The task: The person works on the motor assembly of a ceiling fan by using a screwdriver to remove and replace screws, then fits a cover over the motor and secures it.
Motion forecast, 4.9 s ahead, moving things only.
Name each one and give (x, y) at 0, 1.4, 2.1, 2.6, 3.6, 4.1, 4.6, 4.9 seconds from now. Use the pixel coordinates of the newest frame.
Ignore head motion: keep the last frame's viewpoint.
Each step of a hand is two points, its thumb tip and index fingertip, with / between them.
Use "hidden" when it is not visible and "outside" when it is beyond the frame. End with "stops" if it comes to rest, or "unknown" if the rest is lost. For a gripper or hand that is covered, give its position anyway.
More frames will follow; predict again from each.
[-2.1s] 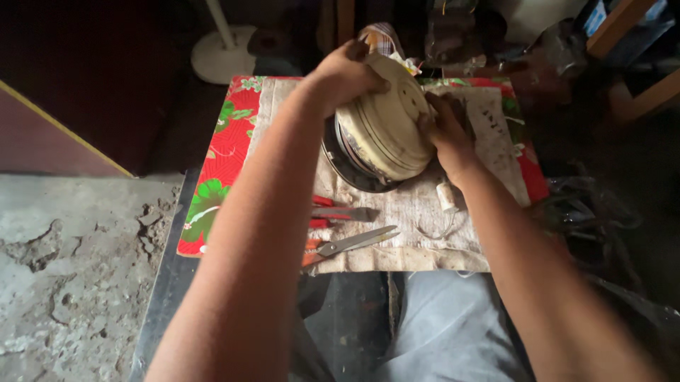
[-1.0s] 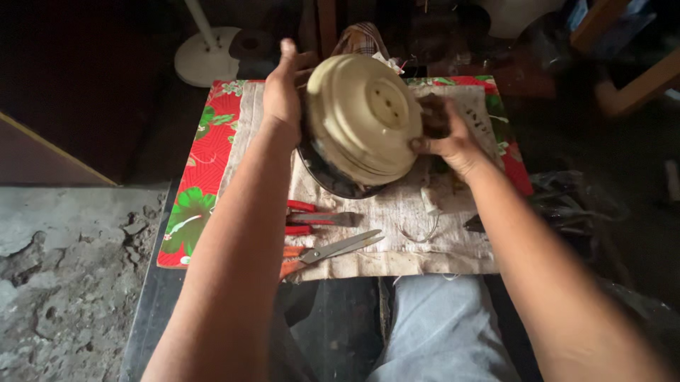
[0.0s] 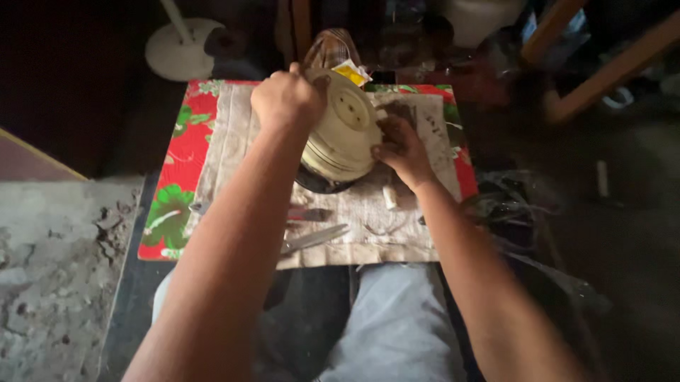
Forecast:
left hand: (327, 77)/(296, 74) (323, 85)/(293, 82) (291, 94)/(286, 98) (291, 91)/(294, 90) (302, 94)/(299, 68) (305, 93)/(290, 80) (322, 84)/(293, 79) (315, 82)/(293, 78)
right hand: (378, 152)/(385, 123) (375, 147)/(384, 117) (371, 143)/(374, 114) (296, 71)/(302, 71) (373, 86)/(377, 66) (359, 102)/(364, 83) (374, 123)/(380, 99) (370, 135)/(379, 106)

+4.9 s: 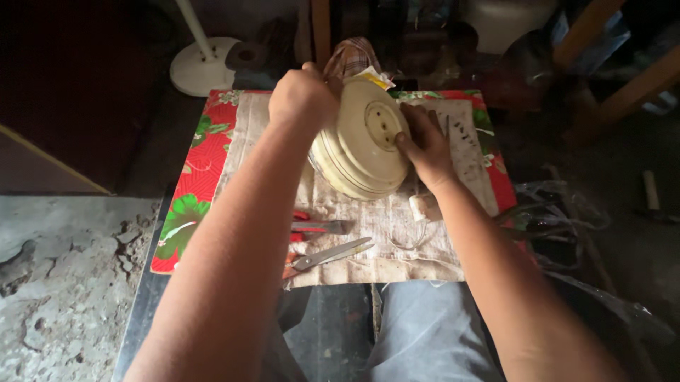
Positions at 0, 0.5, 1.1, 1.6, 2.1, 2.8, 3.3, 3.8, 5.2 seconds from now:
left hand: (336, 82)/(313, 78) (368, 117)/(352, 74) (359, 105)/(346, 87) (367, 69)/(338, 81) (354, 111)/(326, 97) (354, 104)/(329, 94) (361, 74)/(333, 74) (344, 84)/(343, 78) (382, 90)/(342, 69)
right hand: (396, 138)/(405, 107) (399, 134)/(404, 107) (330, 160)/(375, 70) (355, 184)/(362, 74) (357, 192)/(366, 85) (409, 158)/(421, 112) (408, 151)/(414, 118) (381, 194)/(418, 108) (393, 187)/(417, 114)

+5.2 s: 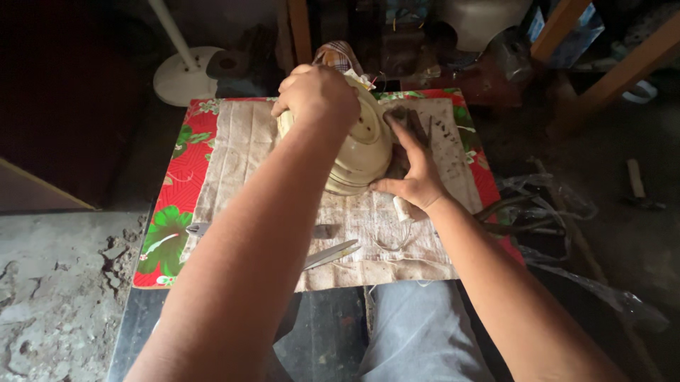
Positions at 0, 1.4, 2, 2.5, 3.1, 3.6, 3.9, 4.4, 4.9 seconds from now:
left hand: (349, 96)/(309, 77) (328, 81)/(304, 99) (305, 71)/(289, 101) (301, 79)/(270, 101) (300, 78)/(282, 72) (301, 71)/(296, 70) stops
right hand: (368, 191)/(385, 117) (374, 188)/(378, 124) (372, 180)/(378, 131) (380, 180)/(385, 139) (383, 180)/(385, 138) (371, 178)/(386, 134) (362, 191)/(382, 128) (382, 181)/(385, 134) (407, 165)/(414, 143)

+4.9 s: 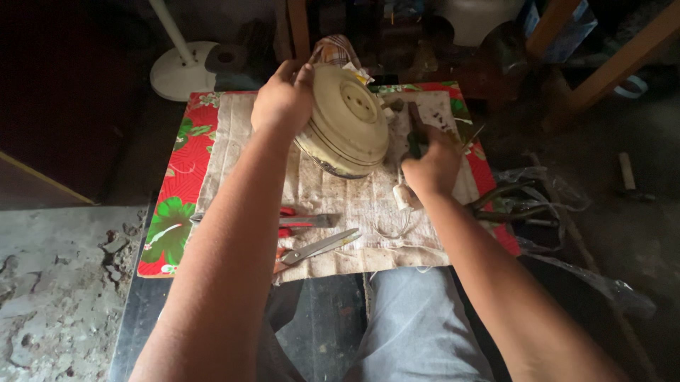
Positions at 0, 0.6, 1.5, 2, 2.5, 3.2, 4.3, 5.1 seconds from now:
small white capacitor with wires: (402, 196) (402, 196) (402, 196) (402, 196) (402, 196) (402, 196) (402, 196) (452, 130)
left hand: (307, 64)/(299, 63) (306, 65)/(298, 66) (305, 62)/(301, 65) (306, 60)/(299, 64) (309, 62)/(299, 61) (311, 61)/(302, 57) (332, 70)/(305, 77) (328, 71)/(304, 76)
right hand: (410, 155)/(417, 133) (441, 157)/(452, 134) (438, 132)/(443, 123) (460, 119)/(457, 114) (395, 111)/(392, 118) (398, 122)/(400, 117) (414, 128)/(406, 121) (441, 119)/(469, 134)

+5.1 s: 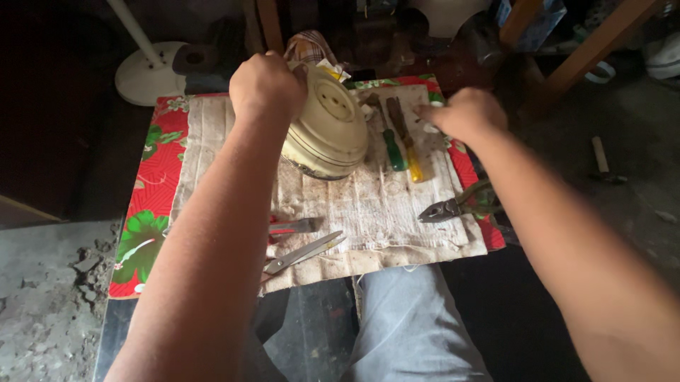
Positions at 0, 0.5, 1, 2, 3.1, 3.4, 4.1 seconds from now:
left hand: (302, 70)/(277, 77) (305, 67)/(275, 58) (299, 66)/(273, 65) (292, 71)/(288, 54) (294, 69)/(283, 53) (289, 70)/(266, 56) (298, 76)/(266, 61)
right hand: (421, 115)/(450, 129) (376, 116)/(381, 114) (352, 153)/(368, 116) (381, 148)/(374, 136) (376, 140)/(371, 127) (377, 139)/(371, 120) (377, 138)/(374, 130)

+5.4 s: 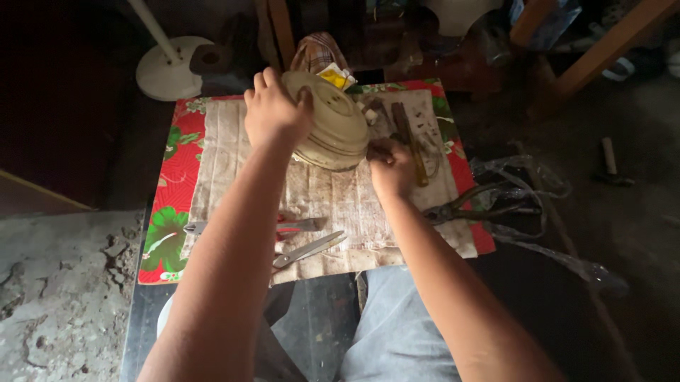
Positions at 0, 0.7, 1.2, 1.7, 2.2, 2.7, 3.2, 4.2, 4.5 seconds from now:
left hand: (306, 92)/(275, 77) (302, 84)/(263, 65) (298, 79)/(265, 66) (294, 78)/(259, 57) (295, 80)/(263, 63) (295, 79)/(262, 61) (298, 80)/(261, 59) (313, 154)/(281, 61) (316, 152)/(281, 65)
right hand: (372, 154)/(372, 145) (367, 158)/(369, 143) (365, 154)/(369, 142) (367, 168)/(369, 159) (348, 168)/(360, 162) (350, 163)/(353, 161) (347, 165)/(354, 170) stops

